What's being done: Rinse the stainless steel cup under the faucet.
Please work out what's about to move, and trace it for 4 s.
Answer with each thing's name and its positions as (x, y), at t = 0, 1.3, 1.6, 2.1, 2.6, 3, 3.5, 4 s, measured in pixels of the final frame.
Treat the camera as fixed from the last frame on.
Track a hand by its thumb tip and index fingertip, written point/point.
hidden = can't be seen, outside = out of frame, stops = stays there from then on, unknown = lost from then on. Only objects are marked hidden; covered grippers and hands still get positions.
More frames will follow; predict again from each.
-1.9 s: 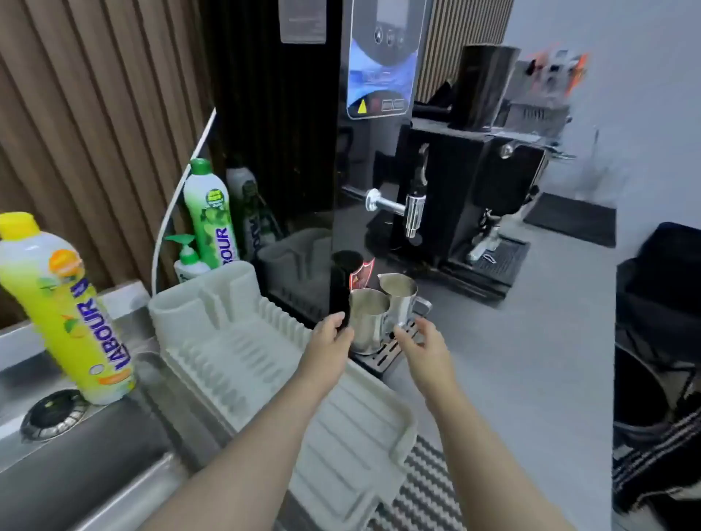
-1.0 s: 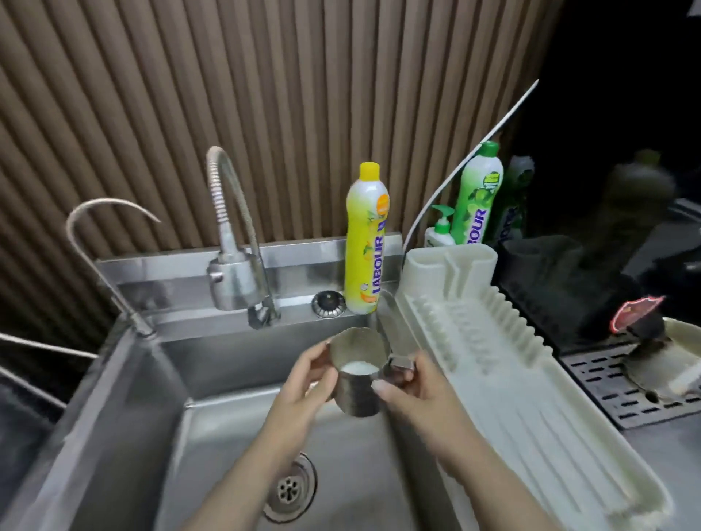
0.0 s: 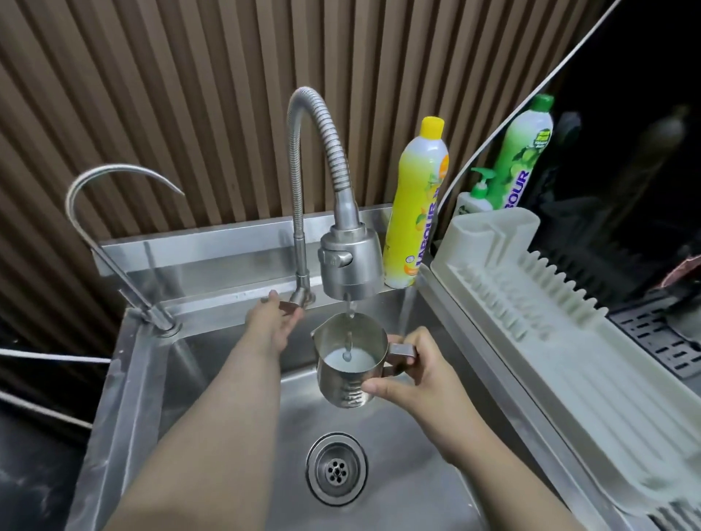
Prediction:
stainless steel cup with handle: (350, 360) (363, 349) (371, 342) stops
metal faucet lever: (287, 308) (307, 314) stops
left hand: (277, 293)/(285, 300) (348, 367)/(331, 320) (358, 360)/(329, 308) (350, 346)/(330, 294) (344, 345)/(333, 298) (370, 353)/(338, 297) (352, 349)/(332, 305) (346, 347)/(337, 302)
right hand: (362, 391)/(403, 368) (383, 371)/(390, 329) (390, 366)/(405, 319) (387, 356)/(407, 309) (387, 354)/(413, 315) stops

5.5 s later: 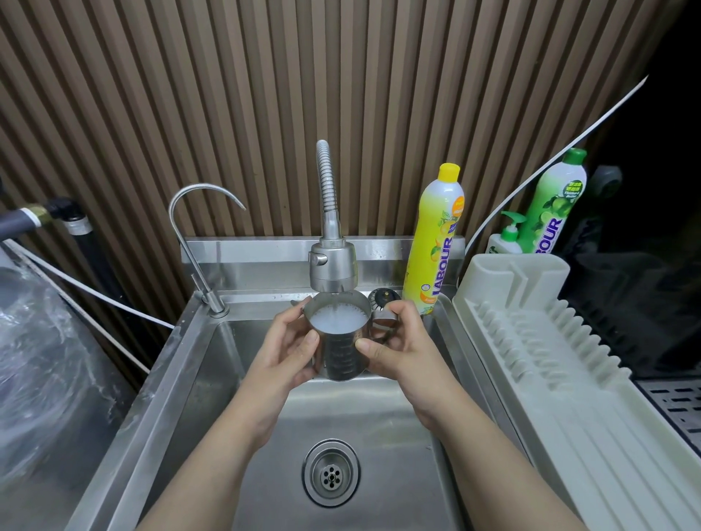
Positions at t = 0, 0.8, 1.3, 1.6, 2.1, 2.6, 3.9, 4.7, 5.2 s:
stainless steel cup with handle: (338, 335) (339, 335) (339, 334) (339, 335) (339, 336) (326, 407) (336, 441) (336, 350) (335, 345)
left hand: (319, 336)/(319, 304) (321, 337)/(319, 305) (321, 334)/(319, 303) (322, 337)/(319, 302) (316, 340)/(317, 304) (304, 418)/(306, 387) (320, 414)/(326, 423) (321, 359)/(309, 325) (329, 353)/(315, 311)
right hand: (352, 344)/(374, 316) (355, 346)/(373, 317) (353, 344)/(374, 317) (356, 346)/(375, 318) (353, 349)/(376, 329) (344, 427)/(373, 409) (345, 409)/(361, 420) (356, 358)/(374, 350) (349, 351)/(363, 336)

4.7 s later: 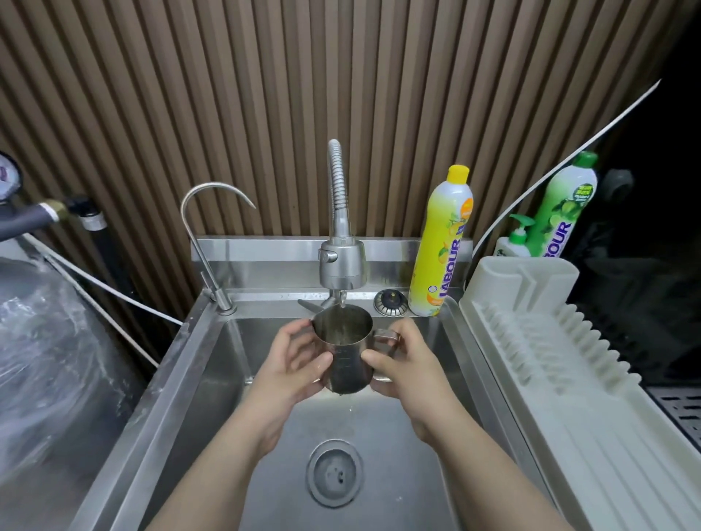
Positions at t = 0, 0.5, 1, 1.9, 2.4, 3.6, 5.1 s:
stainless steel cup with handle: (344, 348) (342, 343) (341, 339) stops
left hand: (328, 357)/(317, 323) (337, 350)/(323, 309) (331, 350)/(324, 309) (330, 345)/(323, 303) (330, 344)/(322, 305) (336, 344)/(324, 305) (330, 342)/(323, 301)
right hand: (363, 356)/(381, 349) (357, 349)/(370, 335) (355, 346)/(372, 333) (356, 343)/(377, 327) (352, 341)/(373, 327) (354, 345)/(370, 328) (353, 338)/(370, 323)

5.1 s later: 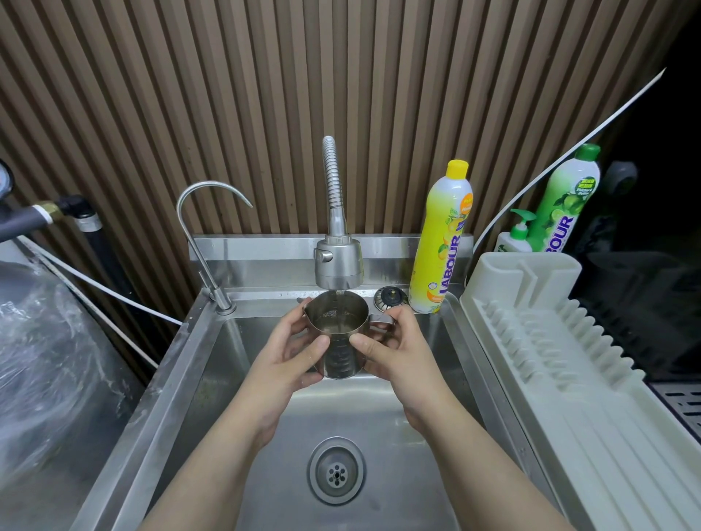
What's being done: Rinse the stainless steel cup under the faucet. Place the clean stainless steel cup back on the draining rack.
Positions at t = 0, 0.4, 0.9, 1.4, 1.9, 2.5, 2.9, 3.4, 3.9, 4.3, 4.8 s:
stainless steel cup with handle: (338, 334) (338, 333) (340, 351) (331, 336) (348, 341) (332, 381) (333, 499) (384, 445) (552, 304) (554, 317) (554, 317)
left hand: (327, 343)/(320, 301) (332, 338)/(319, 301) (325, 342)/(320, 320) (333, 334)/(320, 295) (336, 350)/(326, 319) (320, 384)/(313, 351) (326, 468)/(323, 491) (384, 464)/(373, 422) (555, 287)/(546, 290) (544, 293)/(542, 301) (595, 308)/(607, 311)
right hand: (350, 339)/(368, 322) (349, 339)/(367, 323) (349, 333)/(373, 328) (348, 340)/(371, 338) (359, 344)/(388, 335) (347, 385)/(370, 379) (337, 468)/(351, 486) (403, 409)/(417, 426) (582, 303)/(575, 315) (581, 302)/(579, 318) outside

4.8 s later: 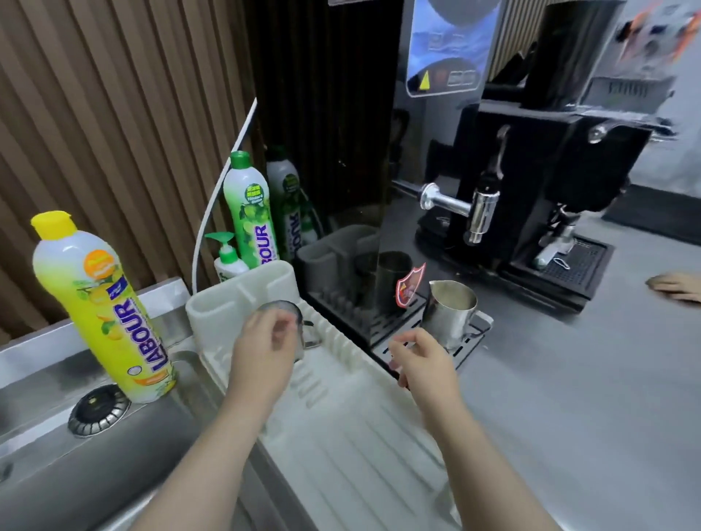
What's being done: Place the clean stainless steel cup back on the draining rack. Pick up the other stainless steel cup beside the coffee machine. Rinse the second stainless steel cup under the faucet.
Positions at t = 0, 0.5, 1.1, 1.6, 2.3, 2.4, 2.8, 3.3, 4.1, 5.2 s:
stainless steel cup with handle: (449, 313) (440, 319) (380, 377) outside outside outside outside outside outside outside
left hand: (289, 324)/(299, 323) (435, 312)/(436, 295) (383, 416)/(367, 368) outside outside outside outside outside outside outside
right hand: (393, 345)/(390, 347) (476, 319)/(479, 333) (416, 400)/(445, 412) outside outside outside outside outside outside outside

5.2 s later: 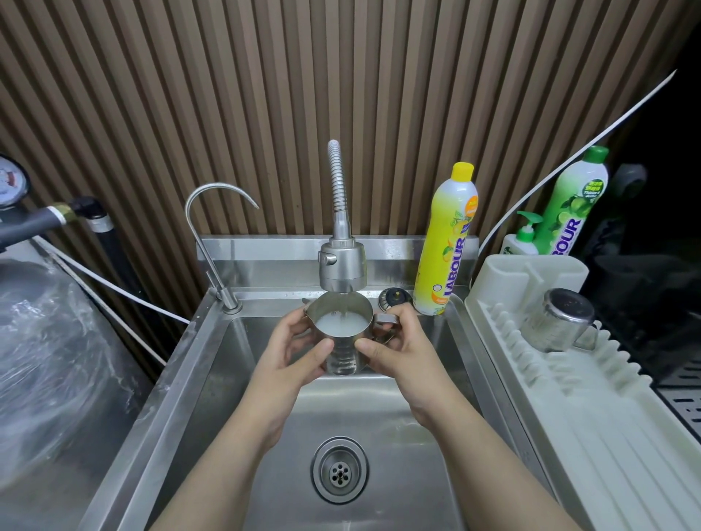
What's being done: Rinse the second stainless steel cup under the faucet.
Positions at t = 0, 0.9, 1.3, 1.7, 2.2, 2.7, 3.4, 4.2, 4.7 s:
stainless steel cup with handle: (342, 333) (342, 338) (342, 326) (342, 334) (343, 336) (343, 337) (347, 333) (340, 454) (343, 500)
left hand: (336, 343)/(318, 308) (331, 339)/(322, 310) (332, 323)/(321, 293) (329, 338)/(321, 303) (330, 339)/(320, 306) (332, 341)/(323, 307) (335, 336)/(324, 300) (329, 452)/(323, 432) (334, 464)/(330, 492)
right hand: (354, 344)/(368, 324) (354, 339)/(372, 330) (354, 323)/(373, 312) (355, 335)/(372, 321) (355, 341)/(372, 326) (356, 341)/(373, 326) (360, 335)/(378, 321) (356, 453)/(380, 445) (351, 466)/(364, 481)

